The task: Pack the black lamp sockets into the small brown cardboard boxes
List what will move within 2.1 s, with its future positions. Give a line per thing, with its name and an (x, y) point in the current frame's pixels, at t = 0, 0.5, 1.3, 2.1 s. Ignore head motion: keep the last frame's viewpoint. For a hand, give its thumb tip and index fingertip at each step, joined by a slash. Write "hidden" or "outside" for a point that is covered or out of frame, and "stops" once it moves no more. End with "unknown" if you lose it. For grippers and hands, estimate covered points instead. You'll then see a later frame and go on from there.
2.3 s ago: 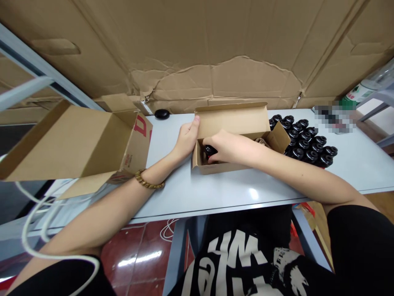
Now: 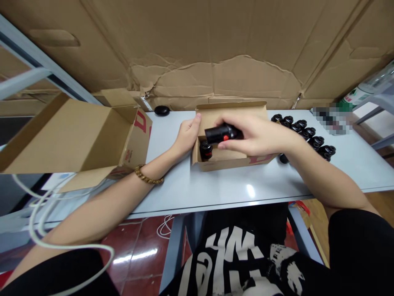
black lamp socket with red switch: (223, 134) (218, 137) (214, 144) (215, 142)
right hand: (218, 145)/(215, 137) (210, 142)/(211, 140) (210, 153)/(204, 145) (212, 150)/(205, 142)

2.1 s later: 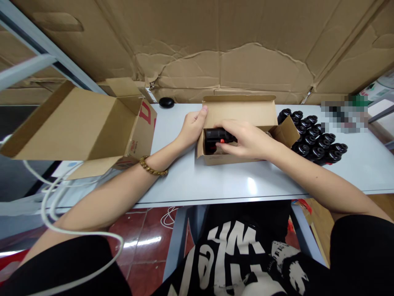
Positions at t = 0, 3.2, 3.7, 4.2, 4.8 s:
black lamp socket with red switch: (220, 136) (224, 121) (224, 125) (225, 124) (225, 120)
right hand: (217, 144)/(210, 135) (216, 133)/(210, 120) (215, 133)/(211, 127) (214, 136)/(212, 125) (215, 121)/(222, 128)

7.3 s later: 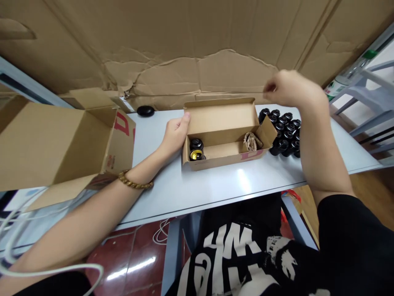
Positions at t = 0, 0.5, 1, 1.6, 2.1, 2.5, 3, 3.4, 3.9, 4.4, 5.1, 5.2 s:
black lamp socket with red switch: hidden (266, 96) (244, 88) (210, 129) (218, 120) (212, 125) (211, 129) (207, 125) (210, 122) (204, 117) (208, 145) (207, 145)
left hand: (190, 110)/(182, 132) (190, 113)/(182, 131) (191, 111)/(182, 131) (189, 112)/(184, 132) (190, 112)/(189, 130) (192, 110)/(190, 130) (191, 110)/(187, 131) (192, 110)/(191, 129) (192, 109)/(191, 128) unknown
right hand: (267, 96)/(262, 97) (266, 101)/(266, 97) (231, 101)/(237, 95) (200, 139)/(194, 128) (205, 133)/(201, 120) (198, 135)/(196, 125) (205, 142)/(203, 133) (200, 133)/(200, 127) (201, 133)/(204, 125) (201, 126)/(204, 121) (212, 151)/(208, 145) (212, 150)/(208, 145)

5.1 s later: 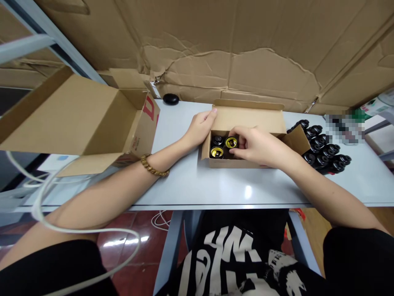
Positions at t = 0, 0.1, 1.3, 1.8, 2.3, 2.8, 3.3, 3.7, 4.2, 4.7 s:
black lamp socket with red switch: hidden hidden hidden (302, 107) (283, 103) (253, 116) (254, 115) (249, 120) (244, 127) (245, 127)
left hand: (219, 106)/(209, 123) (218, 106)/(209, 123) (220, 107)/(211, 110) (221, 109)/(211, 104) stops

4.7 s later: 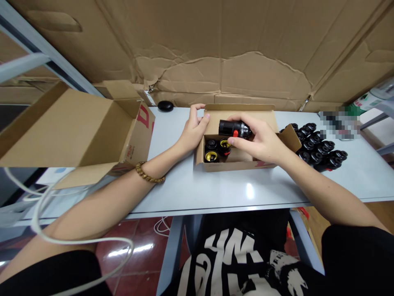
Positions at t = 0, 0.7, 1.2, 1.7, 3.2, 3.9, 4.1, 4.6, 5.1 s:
black lamp socket with red switch: (236, 129) (239, 123) (238, 127) (241, 126) (238, 151) (230, 154) (224, 157) stops
right hand: (225, 141)/(224, 127) (230, 134)/(227, 120) (229, 139)/(224, 123) (231, 137)/(227, 120) (234, 159)/(228, 149) (228, 160)/(222, 153) (227, 160)/(219, 158) (245, 130)/(247, 133) (286, 132)/(279, 129)

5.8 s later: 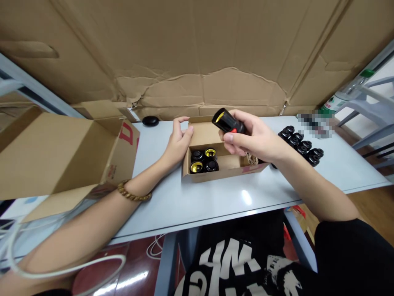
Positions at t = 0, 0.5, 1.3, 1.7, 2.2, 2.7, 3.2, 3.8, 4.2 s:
black lamp socket with red switch: (229, 123) (222, 139) (221, 137) (221, 132) (227, 131) (227, 135) (225, 137) (226, 140) (225, 136)
right hand: (216, 141)/(220, 132) (215, 148)/(212, 142) (213, 146)/(209, 132) (215, 142)/(209, 126) (219, 140)/(214, 126) (221, 143)/(215, 131) (219, 145)/(210, 133) (222, 147)/(209, 133) (218, 145)/(210, 131)

